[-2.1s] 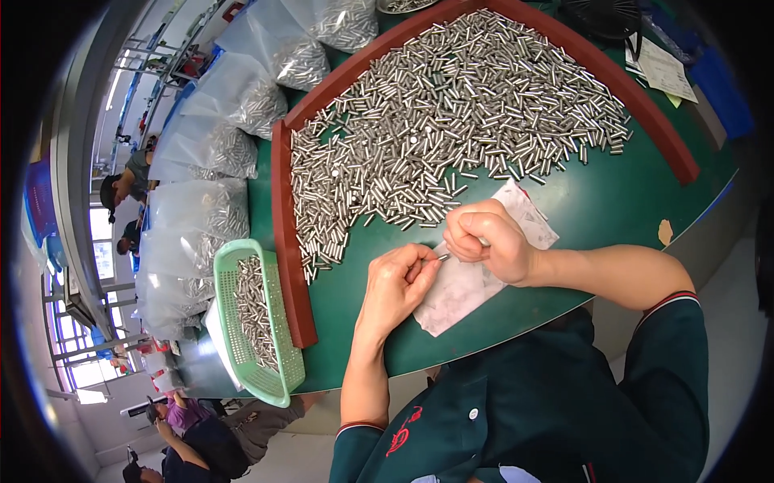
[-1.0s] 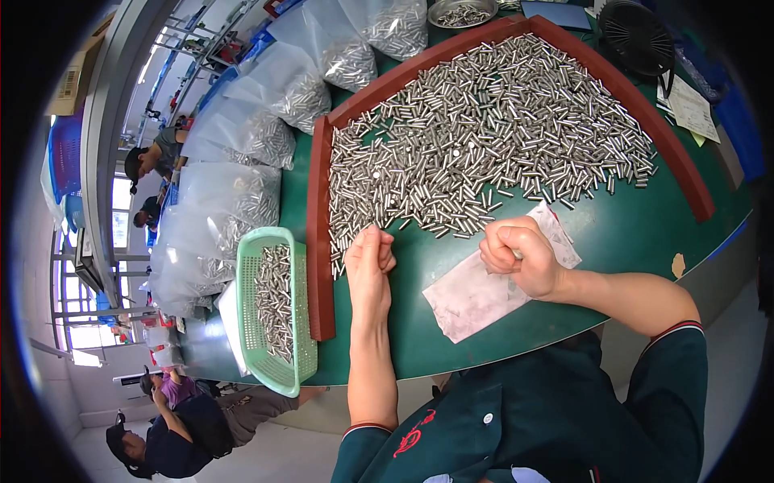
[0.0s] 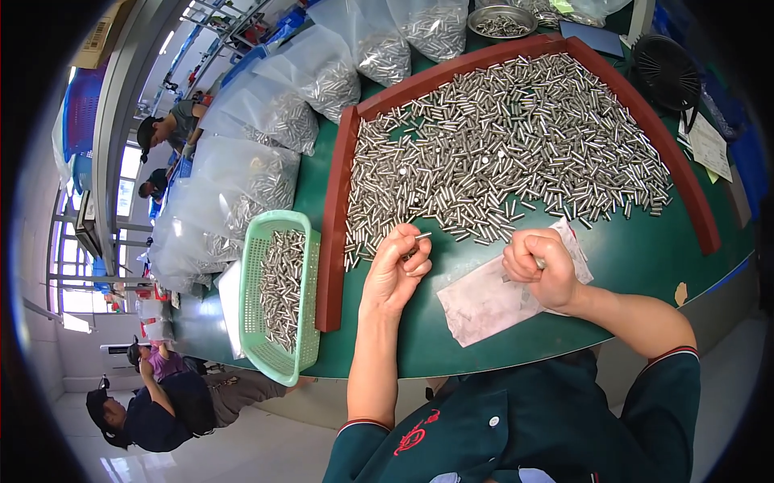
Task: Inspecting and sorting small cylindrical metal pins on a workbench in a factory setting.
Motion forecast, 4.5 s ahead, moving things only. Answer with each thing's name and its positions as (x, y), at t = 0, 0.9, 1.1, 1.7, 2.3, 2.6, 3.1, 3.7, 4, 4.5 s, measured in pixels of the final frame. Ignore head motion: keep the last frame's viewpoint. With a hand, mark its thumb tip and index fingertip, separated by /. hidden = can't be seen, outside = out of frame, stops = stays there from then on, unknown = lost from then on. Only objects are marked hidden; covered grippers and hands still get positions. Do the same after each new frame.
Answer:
small bunch of metal pins: (418, 239) (491, 287) (494, 288) (494, 284) (461, 257) (464, 258) (492, 280) (493, 280) (492, 282) (465, 276)
left hand: (406, 237)/(409, 232) (477, 289)/(481, 280) (487, 289)/(488, 283) (486, 291)/(481, 283) (455, 259)/(461, 257) (460, 258)/(468, 256) (485, 287)/(478, 284) (487, 286)/(479, 284) (486, 287)/(478, 285) (486, 276)/(480, 276)

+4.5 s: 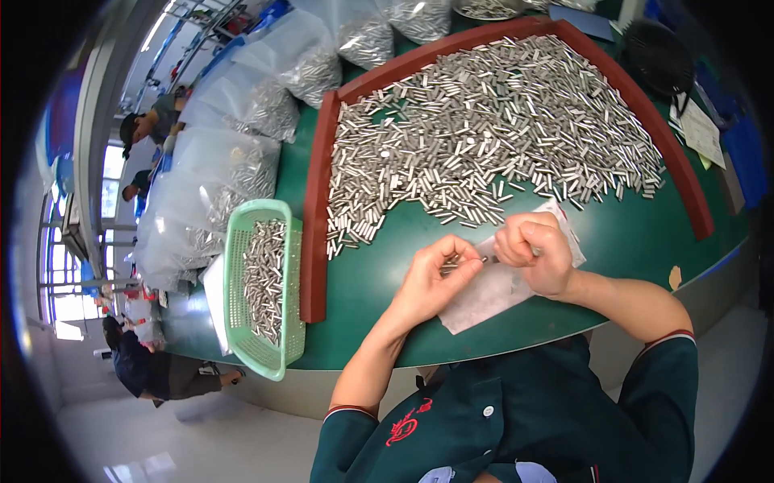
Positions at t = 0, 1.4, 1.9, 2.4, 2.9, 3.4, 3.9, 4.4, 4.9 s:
small bunch of metal pins: hidden hidden hidden hidden (415, 225) (431, 233) (476, 273) stops
left hand: (474, 262)/(468, 262) (311, 225)/(309, 226) (377, 240)/(367, 239) (383, 236)/(378, 236) (415, 230)/(410, 224) (431, 238)/(428, 231) (469, 282)/(466, 269) stops

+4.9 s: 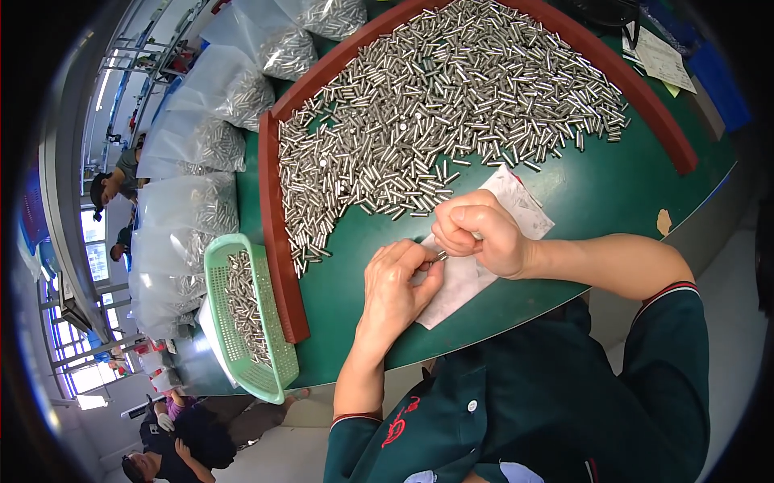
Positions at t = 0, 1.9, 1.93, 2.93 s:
left hand: (432, 267)/(427, 262) (434, 266)/(435, 257) (434, 265)/(434, 256) (387, 230)/(407, 227)

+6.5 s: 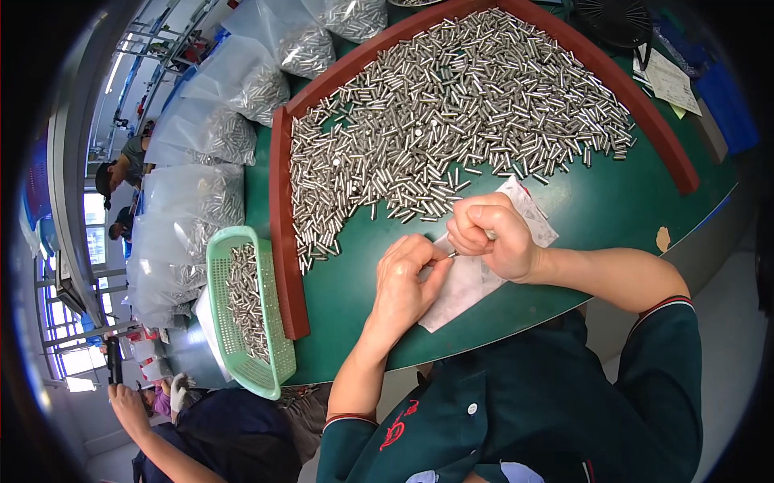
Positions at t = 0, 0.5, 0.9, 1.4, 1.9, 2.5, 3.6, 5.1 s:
small bunch of metal pins: hidden (448, 255) (451, 254) (448, 256) (449, 254) hidden (446, 265) (378, 247)
handful of metal pins: hidden (490, 232) (489, 239) (488, 247) (488, 247) (489, 238) (487, 249) (490, 241)

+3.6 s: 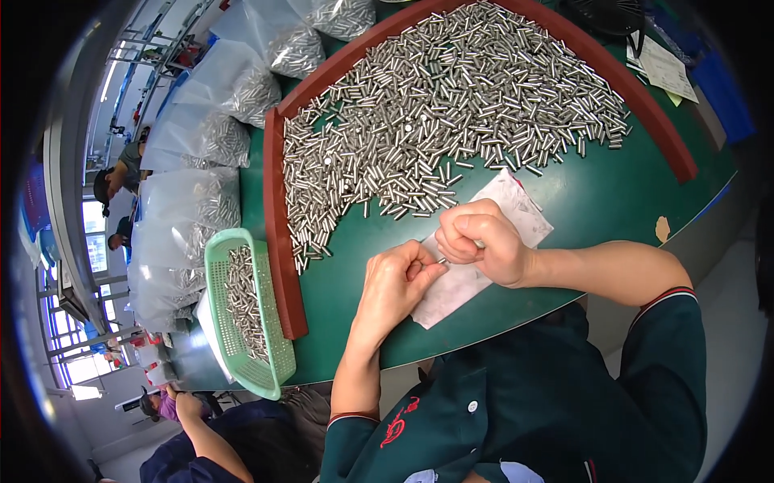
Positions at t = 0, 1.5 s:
small bunch of metal pins: (440, 261) (370, 245)
left hand: (437, 270)/(425, 267) (352, 224)/(365, 226)

